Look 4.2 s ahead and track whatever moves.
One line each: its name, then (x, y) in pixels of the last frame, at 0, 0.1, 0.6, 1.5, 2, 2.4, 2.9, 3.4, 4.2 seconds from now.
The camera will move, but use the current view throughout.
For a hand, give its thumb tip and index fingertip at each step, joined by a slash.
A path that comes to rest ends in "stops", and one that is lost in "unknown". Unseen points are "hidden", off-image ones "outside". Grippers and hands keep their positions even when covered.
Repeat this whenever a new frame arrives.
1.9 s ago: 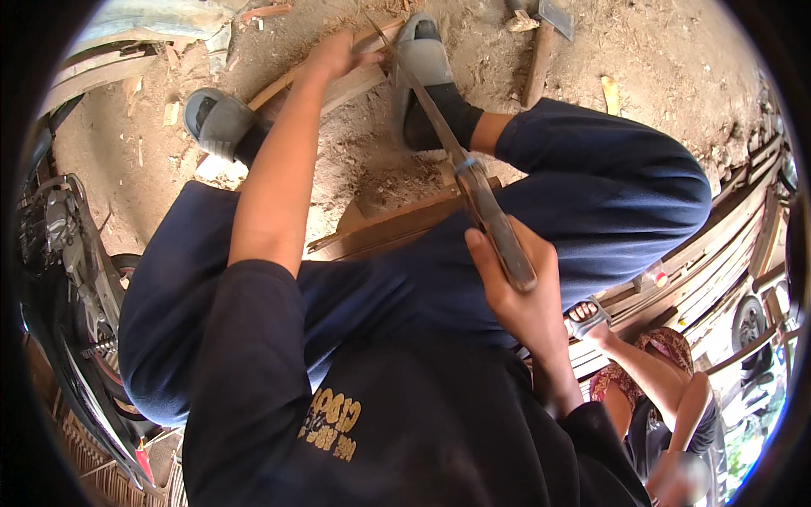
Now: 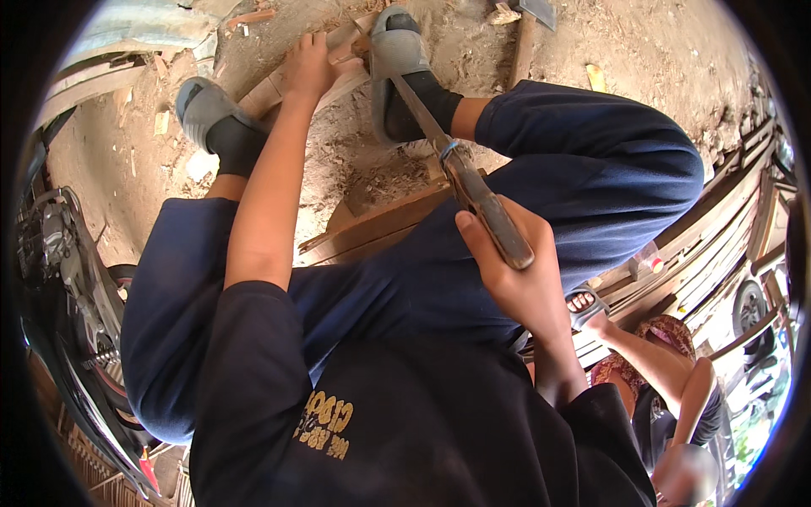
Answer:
hand saw with wooden handle: (438, 139) (423, 130) (415, 102) (420, 118) (432, 140) (439, 132) (442, 150) (418, 109) (431, 123)
left hand: (355, 59)/(324, 35) (347, 55)/(316, 34) (356, 76)/(325, 25) (336, 66)/(306, 41) (335, 66)/(305, 52) (331, 33)/(318, 34) (364, 53)/(334, 38) (352, 60)/(328, 42) (323, 35)/(310, 45)
right hand: (466, 224)/(482, 245) (452, 214)/(470, 232) (444, 187)/(458, 207) (449, 193)/(462, 218) (455, 222)/(469, 244) (469, 224)/(487, 251) (461, 232)/(478, 255) (438, 199)/(456, 222) (443, 210)/(460, 229)

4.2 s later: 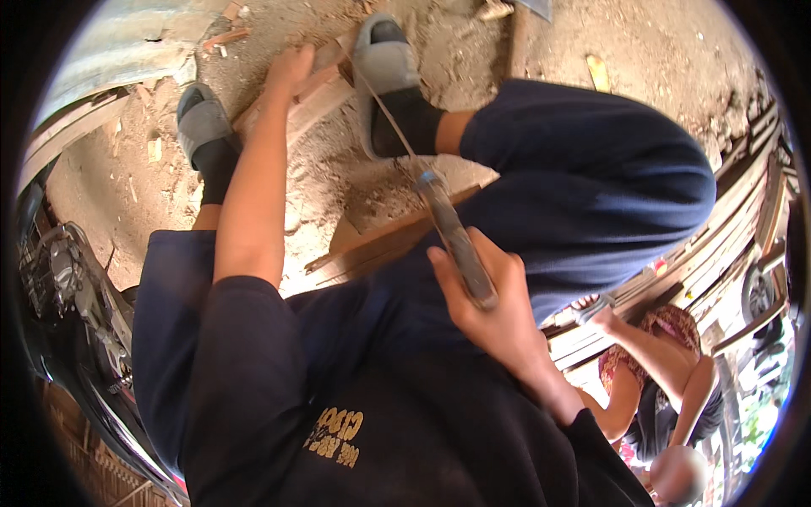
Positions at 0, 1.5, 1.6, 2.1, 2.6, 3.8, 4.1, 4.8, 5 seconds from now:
hand saw with wooden handle: (421, 171) (438, 206) (418, 161) (442, 222) (424, 158) (464, 201) (432, 183) (413, 160) (423, 174)
left hand: (308, 48)/(297, 58) (309, 51)/(308, 63) (314, 50)/(313, 63) (308, 56)/(305, 56) (313, 55)/(311, 55) (314, 45)/(310, 39) (320, 45)/(317, 44) stops
right hand: (436, 265)/(454, 281) (455, 302)/(460, 289) (449, 269)/(453, 254) (455, 315)/(462, 305) (445, 256)/(449, 255) (511, 314)/(515, 325) (475, 270)/(485, 287) (476, 244)/(477, 238) (465, 264)/(467, 255)

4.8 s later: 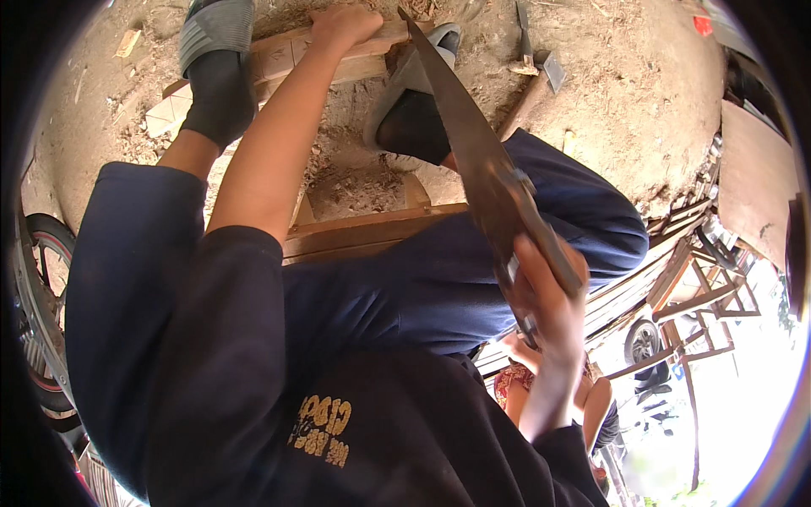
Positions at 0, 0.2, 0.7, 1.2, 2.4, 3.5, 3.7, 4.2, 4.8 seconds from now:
hand saw with wooden handle: (488, 171) (494, 186) (479, 168) (479, 213) (484, 205) (510, 194) (519, 258) (514, 272) (471, 118)
wooden beam with pencil marks: (317, 46) (322, 46) (311, 47) (312, 52) (310, 38) (312, 36) (307, 36) (301, 33) (302, 41)
left hand: (372, 15)/(368, 10) (371, 15)/(363, 11) (371, 20)/(361, 18) (391, 24)/(377, 14) (363, 50)/(366, 18) (362, 49)/(361, 14) (356, 47)/(354, 11) (354, 58)/(359, 7) (357, 60)/(360, 12)
right hand: (529, 254)/(516, 250) (518, 267)/(505, 261) (510, 256)/(503, 266) (484, 287)/(482, 299) (476, 278)/(474, 285) (487, 265)/(483, 274) (506, 323)/(505, 334) (509, 357)/(510, 355) (449, 165)/(449, 185)

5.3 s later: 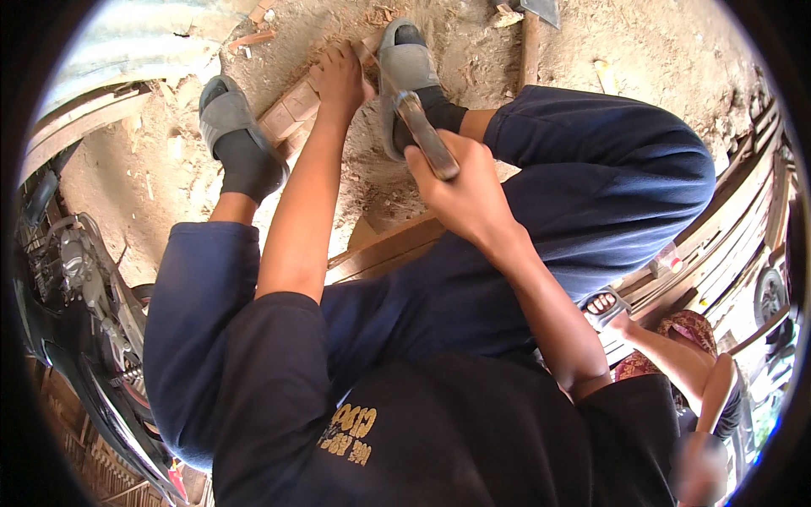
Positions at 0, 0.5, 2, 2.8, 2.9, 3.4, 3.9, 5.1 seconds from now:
hand saw with wooden handle: (404, 100) (415, 119) (462, 178) (467, 180) (475, 199) (444, 147) (475, 194) (484, 199)
wooden beam with pencil marks: (310, 96) (316, 90) (321, 90) (326, 87) (317, 92) stops
right hand: (411, 146)/(430, 165) (438, 187)/(448, 202) (485, 253)/(491, 264) (480, 253)/(486, 263) (490, 274)/(497, 287) (472, 233)/(484, 250) (490, 268)/(500, 282) (498, 273)/(506, 284)

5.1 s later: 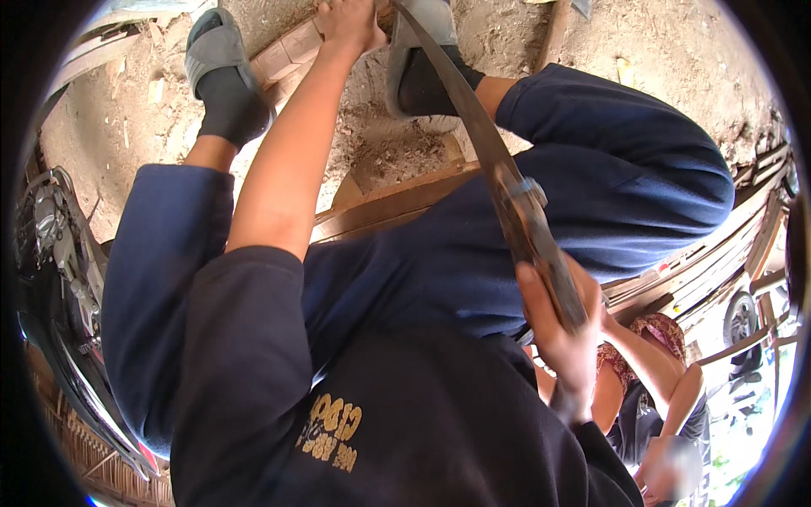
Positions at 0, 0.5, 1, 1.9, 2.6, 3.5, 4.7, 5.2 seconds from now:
hand saw with wooden handle: (502, 171) (469, 116) (472, 119) (518, 215) (500, 34) (452, 62) (455, 142) (462, 139)
left hand: (363, 19)/outside (370, 20)/outside (369, 18)/outside (368, 23)/outside (370, 19)/outside (371, 38)/(331, 7) (367, 30)/(330, 15) (369, 31)/(327, 10)
right hand: (508, 254)/(513, 266) (493, 208)/(499, 217) (493, 206)/(504, 228) (537, 336)/(537, 325) (513, 107)/(518, 126) (480, 138)/(490, 162) (473, 240)/(484, 264) (486, 236)/(495, 258)

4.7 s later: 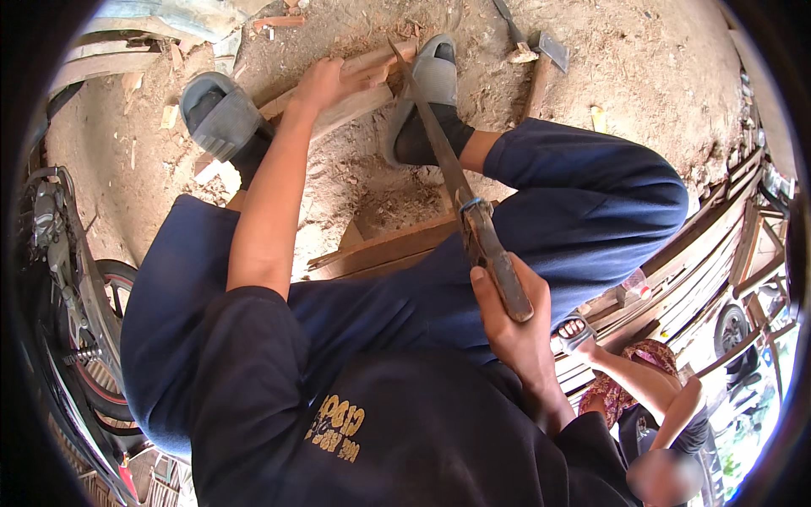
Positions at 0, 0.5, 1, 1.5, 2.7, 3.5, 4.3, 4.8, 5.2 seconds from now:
hand saw with wooden handle: (459, 188) (464, 185) (482, 196) (483, 205) (460, 157) (463, 212) (455, 167) (462, 197) (469, 211)
left hand: (372, 87)/(339, 68) (373, 87)/(337, 63) (373, 92)/(344, 67) (372, 94)/(344, 66) (351, 56)/(340, 67) stops
right hand: (476, 268)/(485, 289) (486, 265)/(493, 284) (508, 283)/(515, 301) (499, 288)/(507, 303) (484, 240)/(494, 259) (467, 293)/(472, 305) (477, 244)/(474, 250) (483, 274)/(481, 275) (487, 284)/(485, 282)

